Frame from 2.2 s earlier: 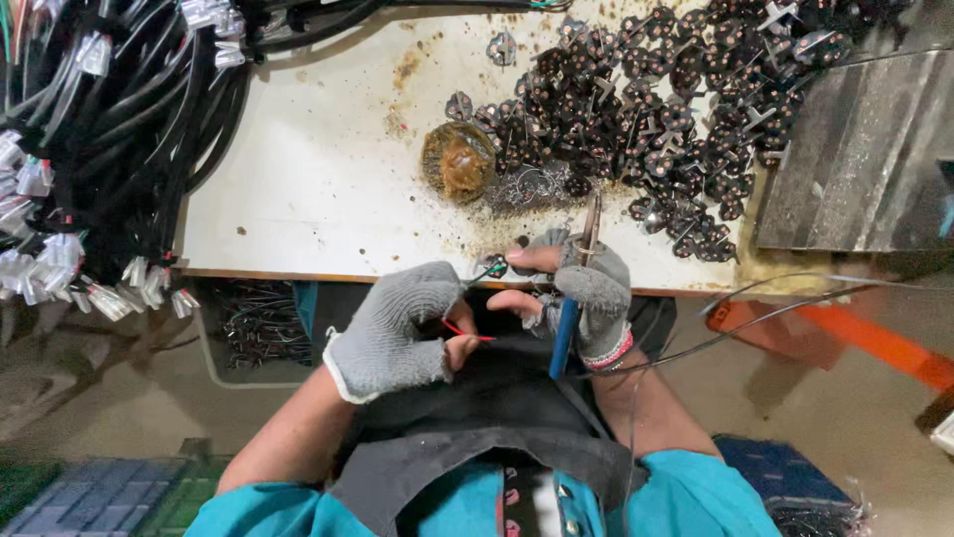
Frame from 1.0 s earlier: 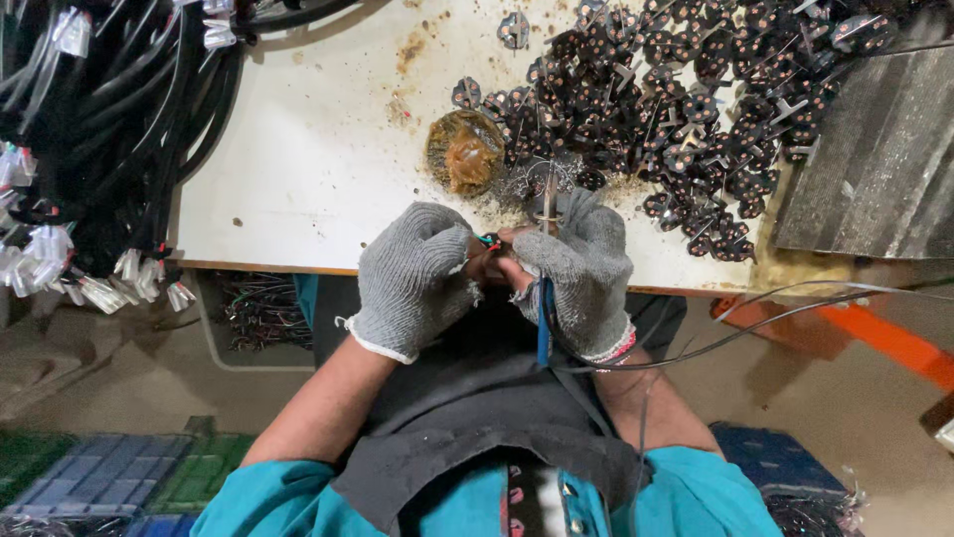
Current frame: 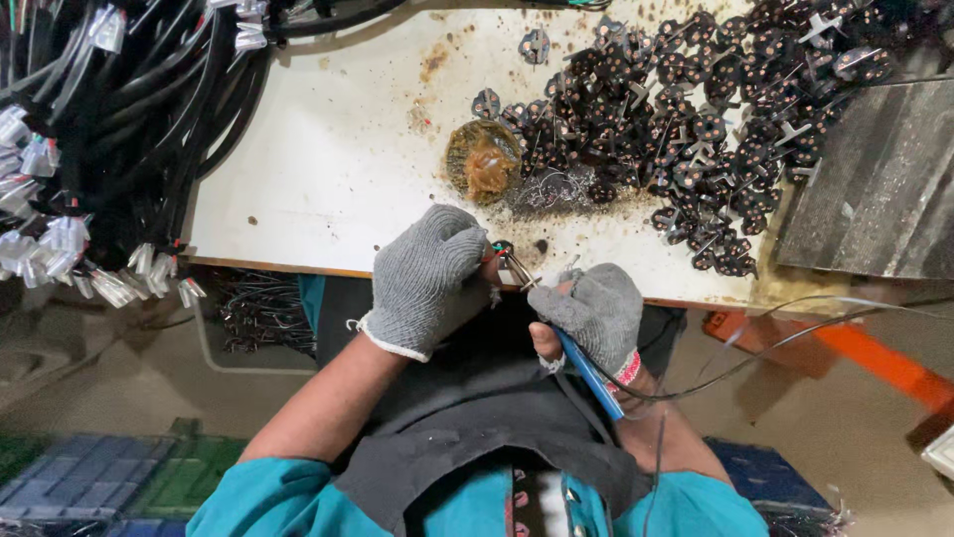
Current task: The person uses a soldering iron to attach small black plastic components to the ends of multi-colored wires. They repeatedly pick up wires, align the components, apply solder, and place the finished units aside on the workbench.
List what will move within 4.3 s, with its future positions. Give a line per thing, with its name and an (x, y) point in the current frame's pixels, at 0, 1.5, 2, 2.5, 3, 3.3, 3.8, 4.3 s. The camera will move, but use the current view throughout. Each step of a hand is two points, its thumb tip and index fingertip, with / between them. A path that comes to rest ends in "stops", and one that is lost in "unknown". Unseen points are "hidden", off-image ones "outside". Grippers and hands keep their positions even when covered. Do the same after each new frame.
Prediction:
blue-handled soldering iron: (566, 337) (565, 338) (554, 341) (554, 340) (662, 285) (644, 252) (632, 274) (566, 307)
small round black component: hidden hidden hidden hidden hidden (604, 211) (578, 245) (529, 275)
right hand: (530, 322)/(534, 297) (543, 328)/(534, 308) (523, 324)/(534, 336) (533, 322)/(525, 310) (613, 267)/(643, 255) (603, 218)/(624, 223) (573, 256)/(595, 256) (540, 281)/(538, 268)

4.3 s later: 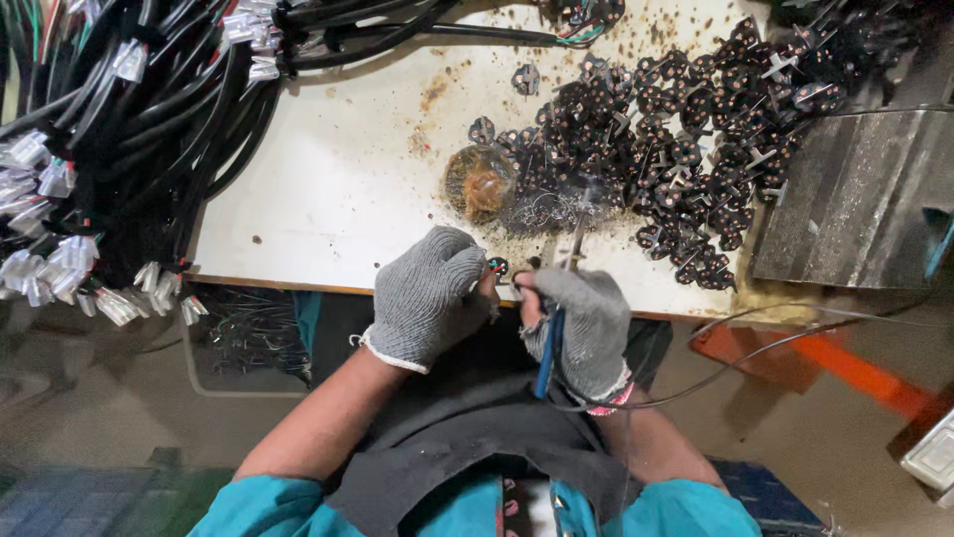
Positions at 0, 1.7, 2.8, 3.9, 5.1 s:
blue-handled soldering iron: (559, 310) (570, 299) (571, 339) (550, 344) (569, 347)
small round black component: (520, 279) (530, 260) (499, 273) stops
left hand: (489, 275)/(477, 270) (637, 174)/(621, 151) (494, 289)/(496, 264) stops
right hand: (532, 285)/(529, 271) (539, 281)/(542, 265) (533, 347)/(548, 315) (524, 342)/(549, 340) (533, 350)/(541, 334)

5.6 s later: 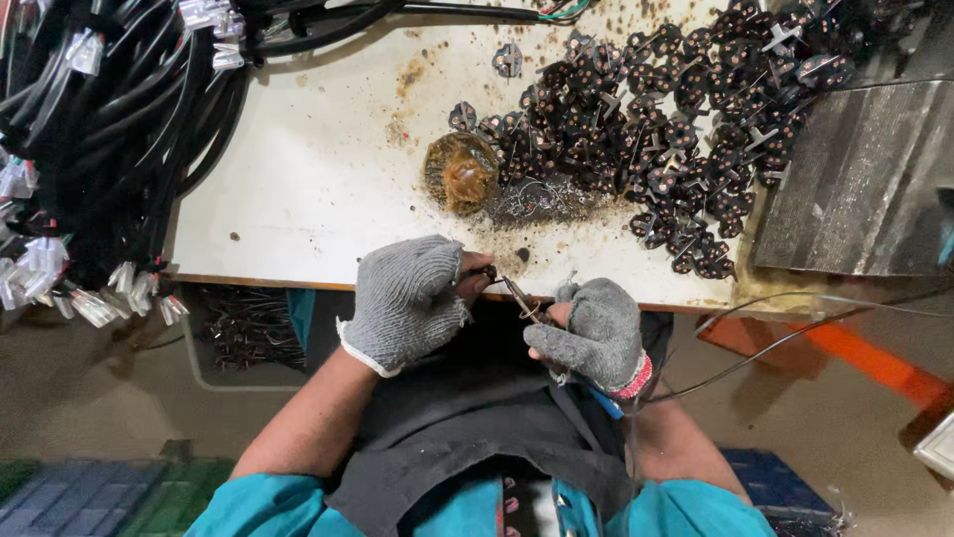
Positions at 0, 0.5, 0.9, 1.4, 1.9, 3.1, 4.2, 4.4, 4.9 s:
blue-handled soldering iron: (563, 343) (562, 347) (554, 345) (544, 343) (543, 343) (604, 327) (508, 312) (556, 273) (589, 292)
small round black component: (489, 272) (490, 278) (490, 273) (487, 267) (492, 276) (473, 282) (436, 300) (447, 300) (502, 260)
left hand: (482, 281)/(484, 262) (485, 284)/(486, 266) (485, 283)/(485, 266) (481, 278)/(481, 259) (478, 283)/(484, 259) (471, 292)/(469, 279) (447, 306)/(436, 291) (445, 301)/(439, 294) (487, 307)/(497, 280)
right hand: (535, 355)/(531, 340) (534, 358)/(530, 346) (523, 348)/(550, 337) (514, 341)/(532, 316) (538, 345)/(512, 336) (573, 342)/(570, 311) (477, 296)/(479, 278) (514, 259)/(506, 239) (527, 276)/(550, 268)

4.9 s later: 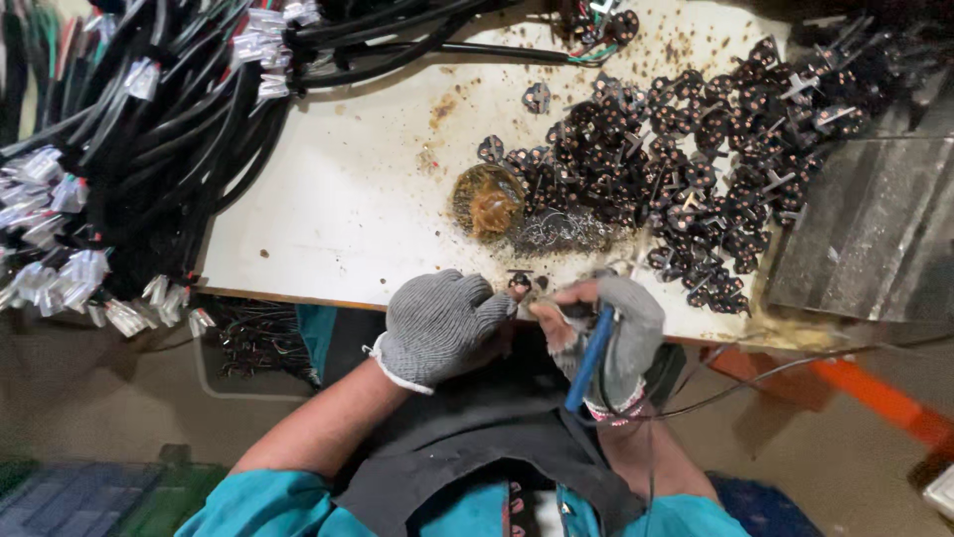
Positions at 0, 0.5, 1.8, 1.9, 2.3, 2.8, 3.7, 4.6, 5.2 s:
blue-handled soldering iron: (605, 319) (572, 312) (572, 302) (571, 305) (572, 299) stops
small round black component: (519, 283) (521, 277) (517, 263) stops
bundle of black cables with clear connectors: (131, 179) (131, 179) (131, 179) (131, 179) (95, 87) (106, 102) (90, 67) (102, 134) (123, 135)
left hand: (500, 328)/(512, 302) (180, 34)/(154, 32) unknown
right hand: (543, 300)/(567, 293) (518, 290)/(547, 286) (520, 277)/(542, 271) (520, 279)/(541, 273) (518, 277)/(542, 269) stops

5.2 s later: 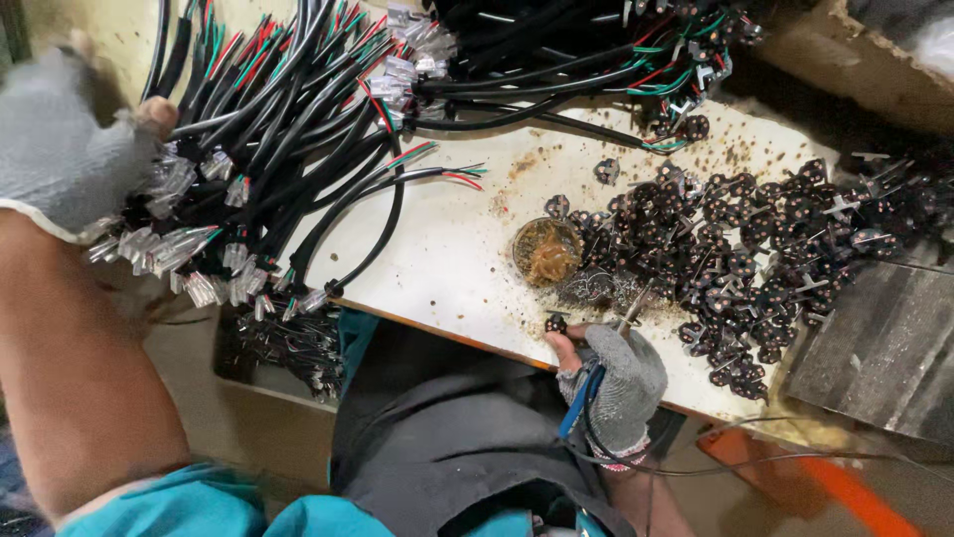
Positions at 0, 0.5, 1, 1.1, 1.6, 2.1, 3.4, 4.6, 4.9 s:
blue-handled soldering iron: (601, 367) (600, 363) (598, 370) (596, 370) (597, 368) (596, 366) (620, 415) (637, 407) (629, 409)
pair of black cables with colored wires: (343, 201) (343, 201) (343, 201) (343, 201) (373, 216) (396, 195) (480, 353) (518, 386) (518, 379)
bundle of black cables with clear connectors: (250, 157) (293, 172) (287, 187) stops
left hand: (178, 96)/(91, 23) (291, 199)/(218, 126) (441, 279)/(413, 215) (419, 250)/(388, 193) (364, 229)/(361, 214) (390, 201)/(382, 176) (483, 376)/(486, 359) (538, 406)/(532, 388) (539, 395)/(534, 379)
right hand: (553, 336)/(577, 336) (551, 334)/(575, 334) (551, 336)/(574, 336) (550, 335)/(574, 335) (551, 335)/(574, 336) (549, 337)/(573, 335) (555, 399)/(562, 400) (553, 394)/(558, 388) (566, 389)/(579, 379)

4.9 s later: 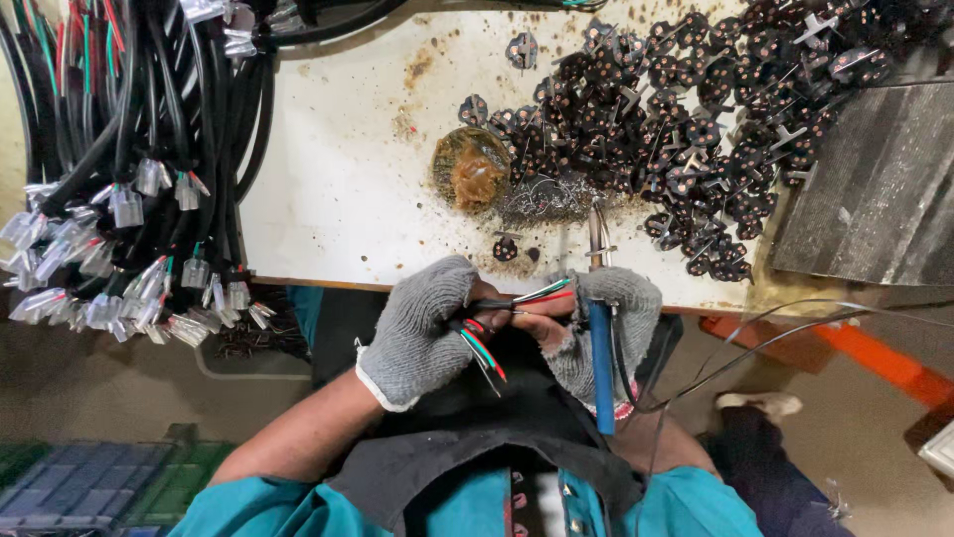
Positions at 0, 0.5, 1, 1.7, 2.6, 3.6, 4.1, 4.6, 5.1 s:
blue-handled soldering iron: (601, 316) (607, 311) (572, 280) (564, 296) (574, 351) (553, 353) (560, 347) (567, 342) (567, 338)
pair of black cables with colored wires: (467, 313) (464, 320) (375, 210) (433, 281) (457, 266) stops
left hand: (500, 324)/(492, 308) (497, 335)/(493, 311) (434, 201)/(400, 211) (465, 293)/(465, 273) (484, 278)/(478, 256) (483, 280)/(475, 253) (488, 281)/(473, 255) stops
right hand: (532, 310)/(544, 297) (521, 311)/(535, 296) (505, 263)/(536, 249) (515, 293)/(529, 251) (539, 330)/(537, 313) (516, 310)/(532, 339) (532, 328)/(531, 316) (533, 334)/(532, 314) (532, 327)/(532, 305)

